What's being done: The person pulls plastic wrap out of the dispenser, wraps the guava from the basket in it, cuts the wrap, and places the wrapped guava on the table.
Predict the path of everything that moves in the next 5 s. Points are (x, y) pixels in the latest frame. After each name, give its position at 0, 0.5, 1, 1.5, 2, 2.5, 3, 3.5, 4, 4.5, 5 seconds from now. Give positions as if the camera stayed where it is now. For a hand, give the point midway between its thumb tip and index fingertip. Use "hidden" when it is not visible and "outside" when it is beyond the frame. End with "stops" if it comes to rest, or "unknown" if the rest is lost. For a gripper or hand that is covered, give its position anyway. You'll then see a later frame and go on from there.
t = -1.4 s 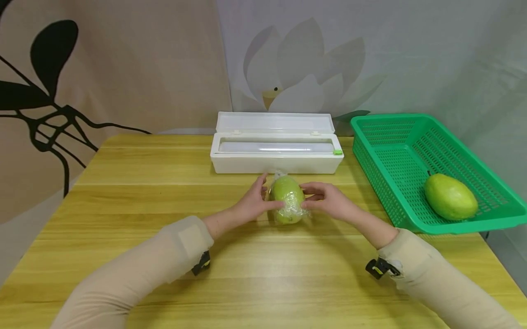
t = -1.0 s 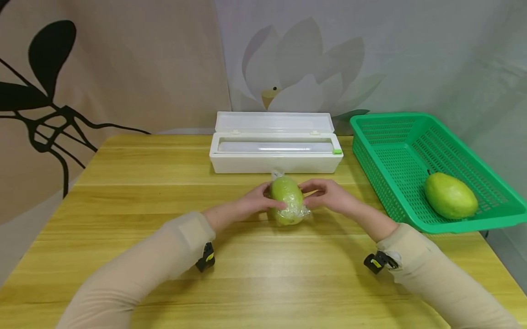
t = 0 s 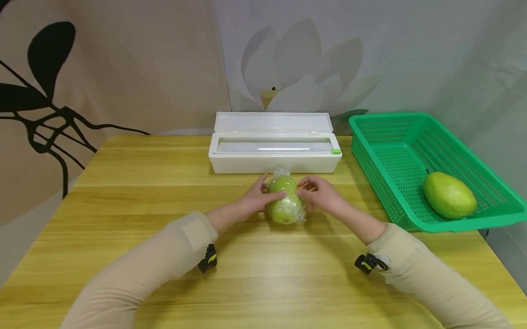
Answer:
green guava in plastic wrap: (284, 199) (284, 201) (289, 202) (289, 203) (288, 198) (275, 173) (230, 143) (198, 133) (180, 144) (176, 158) (179, 161)
left hand: (271, 182) (271, 188) (268, 189) (275, 194) (273, 190) (257, 165) (213, 135) (180, 125) (161, 134) (164, 150) (160, 150)
right hand: (293, 190) (291, 192) (293, 197) (298, 201) (294, 197) (280, 173) (235, 142) (204, 133) (186, 143) (176, 162) (178, 164)

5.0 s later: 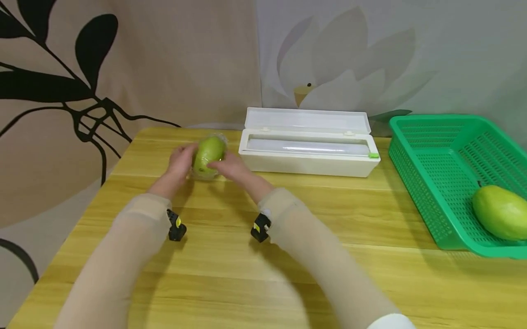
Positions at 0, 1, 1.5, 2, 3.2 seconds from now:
left hand: (192, 145) (249, 136) (251, 150) (253, 148) (254, 130)
right hand: (209, 160) (351, 147) (361, 154) (361, 152) (354, 135)

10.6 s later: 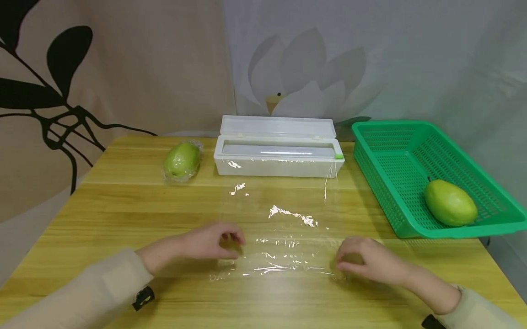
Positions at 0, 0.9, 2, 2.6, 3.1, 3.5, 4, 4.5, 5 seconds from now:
green guava with stem: (450, 203) (450, 203) (450, 203) (450, 203) (441, 200) (435, 197) (435, 188) (424, 168) (394, 161)
right hand: (329, 266) (329, 251) (386, 203) (447, 178) unknown

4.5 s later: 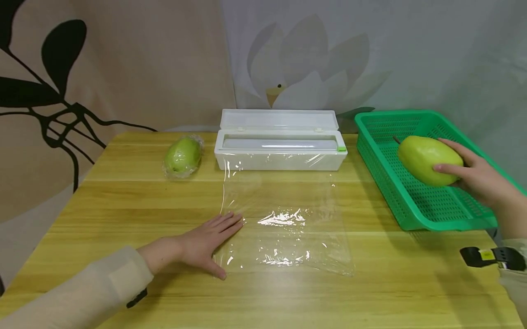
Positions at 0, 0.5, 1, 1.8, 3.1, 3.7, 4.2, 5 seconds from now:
green guava with stem: (430, 161) (399, 154) (332, 175) (281, 211) (281, 215) (283, 220) stops
right hand: (430, 152) (400, 146) (331, 169) (279, 206) (285, 204) (336, 271) (341, 266) (346, 256)

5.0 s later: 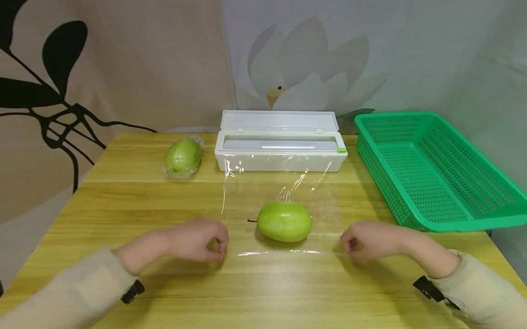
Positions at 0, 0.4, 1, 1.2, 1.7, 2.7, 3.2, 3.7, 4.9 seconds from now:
green guava with stem: (284, 221) (282, 217) (283, 207) (283, 206) (282, 202) (281, 197) (281, 200) (282, 197) (283, 185)
clear plastic wrap sheet: (283, 212) (283, 206) (284, 195) (285, 193) (283, 190) (281, 189) (282, 190) (282, 187) (283, 178)
left hand: (214, 258) (215, 243) (219, 215) (220, 208) (222, 193) (223, 187) (224, 179) (266, 203) (268, 187)
right hand: (347, 257) (350, 245) (347, 217) (346, 209) (339, 197) (327, 192) (289, 208) (289, 199) (286, 186)

